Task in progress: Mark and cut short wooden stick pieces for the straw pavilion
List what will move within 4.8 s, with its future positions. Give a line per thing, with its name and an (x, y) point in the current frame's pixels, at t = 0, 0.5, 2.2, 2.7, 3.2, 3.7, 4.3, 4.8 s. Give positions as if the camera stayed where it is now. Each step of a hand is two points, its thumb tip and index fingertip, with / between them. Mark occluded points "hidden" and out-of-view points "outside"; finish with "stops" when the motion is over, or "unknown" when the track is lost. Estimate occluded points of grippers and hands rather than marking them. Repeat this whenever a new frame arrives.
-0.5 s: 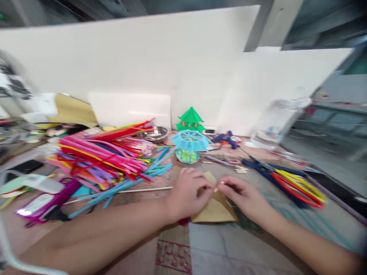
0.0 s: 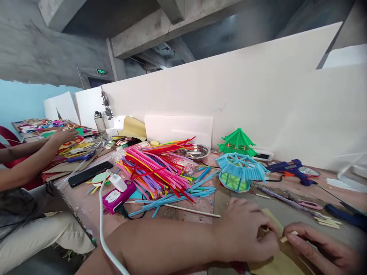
short wooden stick piece: (290, 238) (288, 237) (289, 236) (284, 234) (289, 233) (290, 247) (287, 244) (287, 241)
tan sandpaper sheet: (275, 251) (280, 254) (277, 251) (281, 257) (282, 259) (277, 257) stops
left hand: (279, 244)/(275, 236) (281, 245)/(276, 238) (291, 248)/(277, 240) (281, 235)/(275, 246) (277, 235)/(277, 243) (282, 261)/(273, 234) (283, 266)/(271, 233) (282, 266)/(272, 232)

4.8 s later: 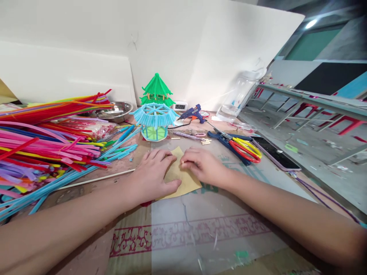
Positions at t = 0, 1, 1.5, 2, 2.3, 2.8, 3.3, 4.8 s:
short wooden stick piece: (183, 163) (185, 160) (180, 163) (182, 160) (182, 162) (187, 154) (187, 154) (206, 137)
left hand: (179, 180)/(177, 161) (178, 164)/(179, 162) (181, 168)/(179, 166) (177, 162)/(177, 170) (177, 165)/(178, 170) (175, 174)/(178, 164) (174, 174)/(179, 164) (176, 176)/(178, 164)
right hand: (182, 165)/(182, 172) (183, 160)/(184, 160) (181, 162)/(180, 163) (181, 165)/(175, 161) (182, 164)/(177, 163) (184, 153)/(185, 154) (185, 154)/(184, 157) (209, 136)/(207, 137)

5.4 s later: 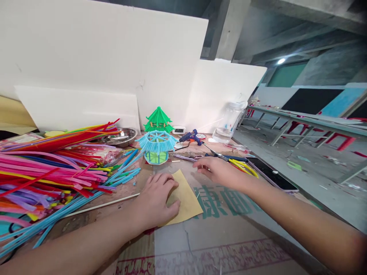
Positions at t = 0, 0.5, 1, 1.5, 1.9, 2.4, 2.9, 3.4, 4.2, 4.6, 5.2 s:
short wooden stick piece: (176, 161) (174, 162) (211, 169) (192, 170) (205, 182) (210, 190) (215, 196) (217, 197) hidden hidden (195, 174)
left hand: (177, 200)/(179, 188) (177, 200)/(179, 187) (177, 199)/(178, 187) (178, 198)/(178, 188) (176, 193)/(176, 183) (174, 191)/(175, 183) (174, 191)/(175, 182) (174, 192)/(175, 183) (174, 192)/(175, 183) (174, 192)/(175, 182) (175, 197)/(177, 185)
right hand: (199, 168)/(193, 167) (177, 161)/(175, 162) (210, 168)/(212, 171) (193, 172)/(193, 172) (206, 184)/(207, 191) (204, 186)/(206, 193) (200, 202)/(201, 202) (204, 215)/(201, 199) (209, 176)/(210, 189) (207, 178)/(211, 190) (189, 179)/(186, 181)

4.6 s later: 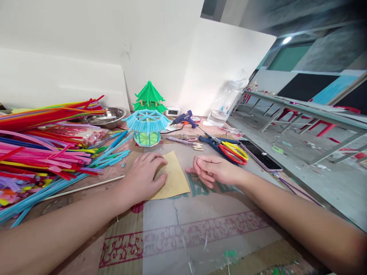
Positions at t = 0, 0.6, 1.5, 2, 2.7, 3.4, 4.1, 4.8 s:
short wooden stick piece: hidden (188, 155) (175, 164) (178, 170) (169, 185) (171, 181) (171, 181) (174, 170)
left hand: (165, 173)/(166, 164) (166, 178)/(169, 166) (168, 179)/(169, 167) (173, 186)/(170, 165) (172, 187)/(170, 165) (173, 186)/(170, 164) (173, 185)/(169, 163) (171, 172)/(170, 171)
right hand: (200, 158)/(203, 171) (181, 160)/(178, 162) (174, 168)/(170, 162) (176, 166)/(177, 171) (175, 178)/(174, 185) (174, 172)/(173, 179) (174, 174)/(173, 180) (175, 167)/(175, 168)

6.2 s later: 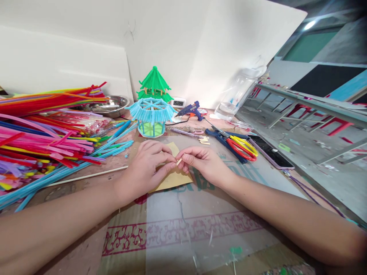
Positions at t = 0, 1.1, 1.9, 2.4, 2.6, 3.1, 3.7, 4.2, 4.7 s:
short wooden stick piece: (179, 162) (178, 163) (182, 158) (183, 152) (185, 156) (150, 178) (175, 163) (182, 165) (182, 161)
tan sandpaper sheet: (171, 169) (171, 168) (166, 168) (168, 170) (168, 168) (166, 161) stops
left hand: (176, 164)/(178, 166) (171, 166)/(171, 169) (151, 145)/(153, 155) (168, 160)/(174, 160) (167, 162)/(173, 165) (166, 160)/(171, 163) (170, 173)/(172, 163) (172, 173)/(176, 158) (176, 179)/(179, 159)
right hand: (179, 156)/(177, 161) (175, 163)/(177, 167) (180, 157)/(181, 163) (182, 153)/(181, 150) (181, 153)/(184, 152) (152, 197)/(156, 209) (171, 163)/(175, 165) (183, 160)/(182, 163) (182, 161)/(181, 167)

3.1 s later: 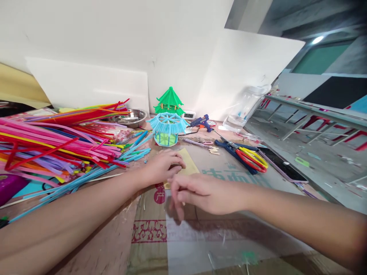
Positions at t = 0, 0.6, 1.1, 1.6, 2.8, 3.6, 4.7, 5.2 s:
short wooden stick piece: (170, 180) (191, 169) (194, 172) (194, 169) (191, 170) (187, 180) (191, 171) (177, 164)
left hand: (180, 167)/(184, 170) (185, 178)/(186, 170) (186, 179)/(189, 165) (190, 185)/(191, 167) (179, 175)/(186, 171) (179, 176)/(187, 171) (192, 171)/(189, 172) (163, 152)/(164, 156)
right hand: (175, 195)/(179, 205) (190, 168)/(191, 170) (195, 167)/(195, 170) (194, 169)/(194, 174) (192, 166)/(191, 172) (192, 170)/(191, 176) (194, 168)/(194, 168) (209, 149)/(207, 150)

